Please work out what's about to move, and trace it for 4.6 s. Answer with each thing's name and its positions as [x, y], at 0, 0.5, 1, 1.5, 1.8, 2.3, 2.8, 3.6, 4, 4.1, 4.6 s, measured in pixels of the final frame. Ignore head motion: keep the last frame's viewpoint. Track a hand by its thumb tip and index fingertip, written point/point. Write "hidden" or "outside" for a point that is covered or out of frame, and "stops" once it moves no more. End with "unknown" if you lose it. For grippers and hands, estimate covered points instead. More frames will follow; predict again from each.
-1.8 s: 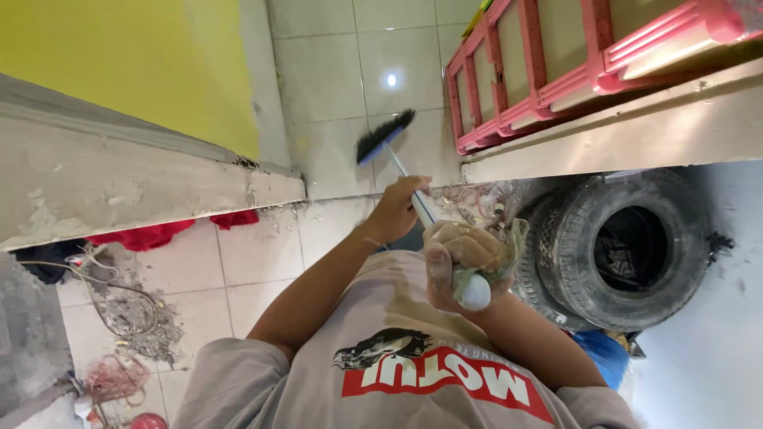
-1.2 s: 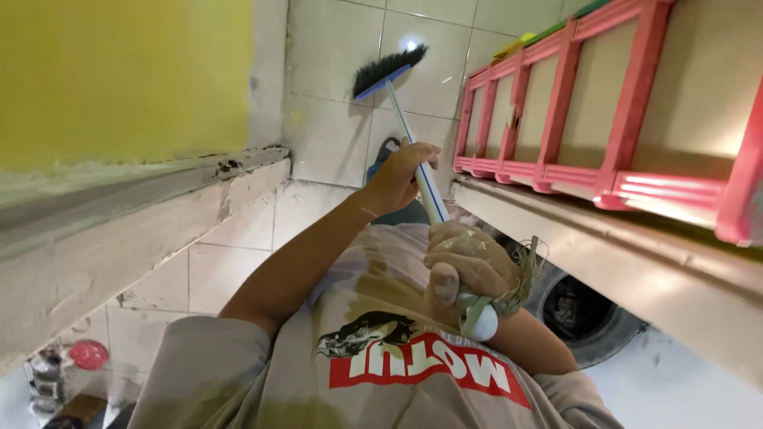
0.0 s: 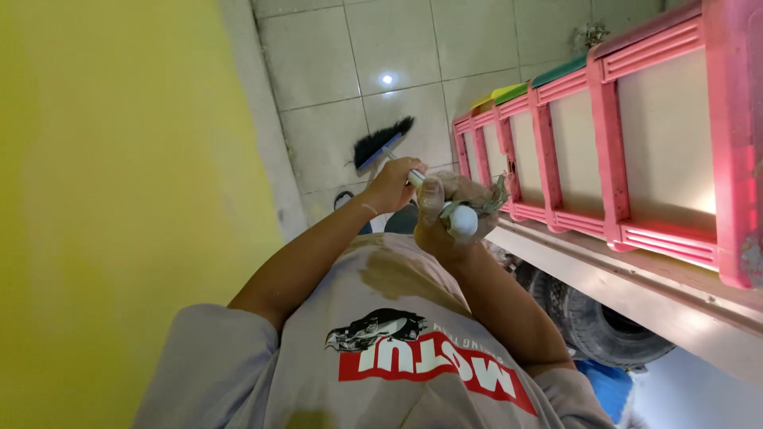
broom with black bristles and white-blue handle: [409, 173] [430, 104] outside outside outside outside outside outside outside outside outside
left hand: [420, 177]/[424, 171] [433, 129]/[442, 114] [443, 26]/[454, 4] outside outside outside outside outside outside outside outside
right hand: [432, 182]/[429, 190] [469, 125]/[463, 136] [530, 3]/[522, 17] outside outside outside outside outside outside outside outside

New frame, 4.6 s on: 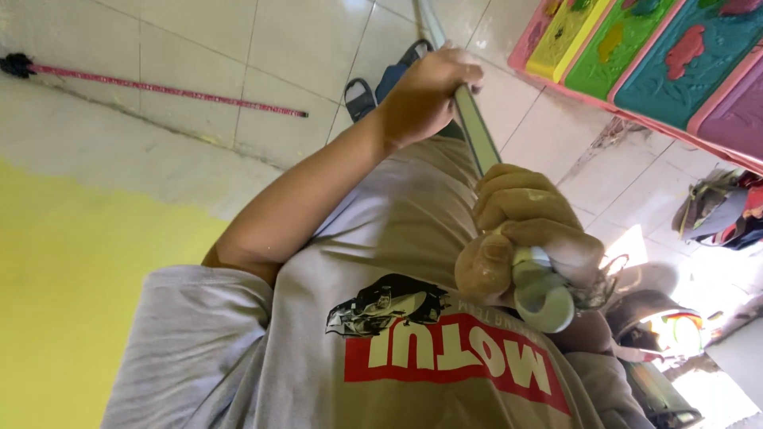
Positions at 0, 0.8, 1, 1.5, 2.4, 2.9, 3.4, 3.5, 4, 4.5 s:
broom with black bristles and white-blue handle: [459, 89] outside [582, 0] outside outside outside outside outside outside outside
left hand: [467, 93]/[474, 88] [542, 18]/[554, 10] [528, 46]/[551, 38] outside outside unknown
right hand: [497, 227]/[523, 222] [696, 96]/[750, 67] outside unknown

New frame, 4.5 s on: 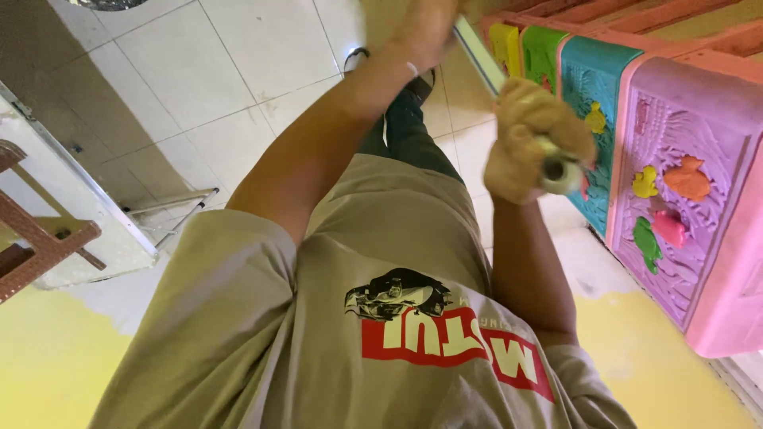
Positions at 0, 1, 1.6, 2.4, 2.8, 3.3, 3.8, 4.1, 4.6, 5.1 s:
broom with black bristles and white-blue handle: [463, 29] [470, 35] [482, 123] [491, 118] [498, 130] [494, 48] [481, 133] [486, 80] [479, 56] [463, 135]
small pile of debris and scraps: hidden outside outside [412, 5] outside [406, 11] [400, 16] [410, 5] outside [382, 8]
left hand: [455, 31]/[468, 5] [455, 36]/[475, 22] [477, 132]/[484, 133] [487, 120]/[495, 123] [487, 125]/[504, 132] [486, 37]/[499, 29] [479, 144]/[485, 141] [487, 77]/[504, 77] [476, 67]/[480, 57] [474, 142]/[476, 139]
right hand: [518, 133]/[523, 137] [528, 138]/[529, 140] [579, 273]/[579, 273] [595, 237]/[587, 243] [598, 317]/[590, 304] [539, 149]/[539, 158] [557, 298]/[542, 288] [514, 255]/[516, 240] [520, 175]/[514, 190] [532, 313]/[525, 311]

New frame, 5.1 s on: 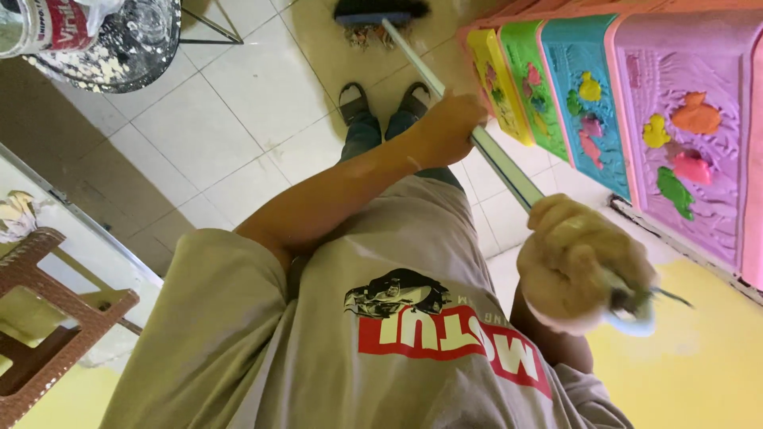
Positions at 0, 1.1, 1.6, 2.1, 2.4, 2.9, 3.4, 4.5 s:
broom with black bristles and white-blue handle: [469, 125] [498, 179] [475, 173] [472, 189] [482, 208] [456, 183] [474, 164] [461, 150]
left hand: [477, 136]/[479, 134] [495, 164]/[505, 157] [472, 146]/[483, 140] [472, 162]/[477, 158] [489, 189]/[491, 187] unknown
right hand: [577, 260]/[570, 262] [579, 300]/[586, 301] [540, 292]/[537, 286] [539, 295]/[546, 298] [573, 345]/[570, 343] [465, 254]/[470, 253] [545, 272]/[545, 278] [508, 260]/[511, 260]

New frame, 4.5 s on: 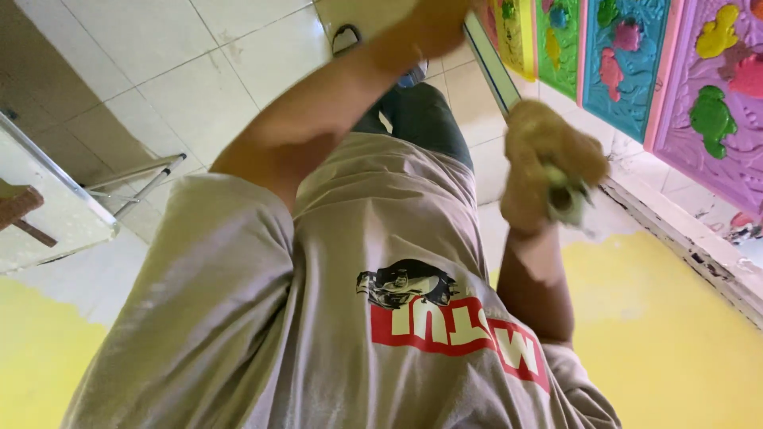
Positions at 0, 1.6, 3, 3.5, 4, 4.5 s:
broom with black bristles and white-blue handle: [471, 24] [522, 95] [473, 140] [520, 200] [509, 114] [520, 183]
small pile of debris and scraps: hidden hidden [423, 117] [424, 147] [437, 113] [420, 125]
left hand: [459, 35]/[468, 32] [521, 85]/[523, 73] [476, 114]/[477, 96] [527, 181]/[527, 172] [493, 88]/[506, 79] [517, 168]/[515, 160]
right hand: [526, 148]/[523, 157] [614, 218]/[609, 223] [539, 279]/[543, 276] [615, 359]/[611, 344] [562, 226]/[558, 230] [622, 311]/[617, 316]

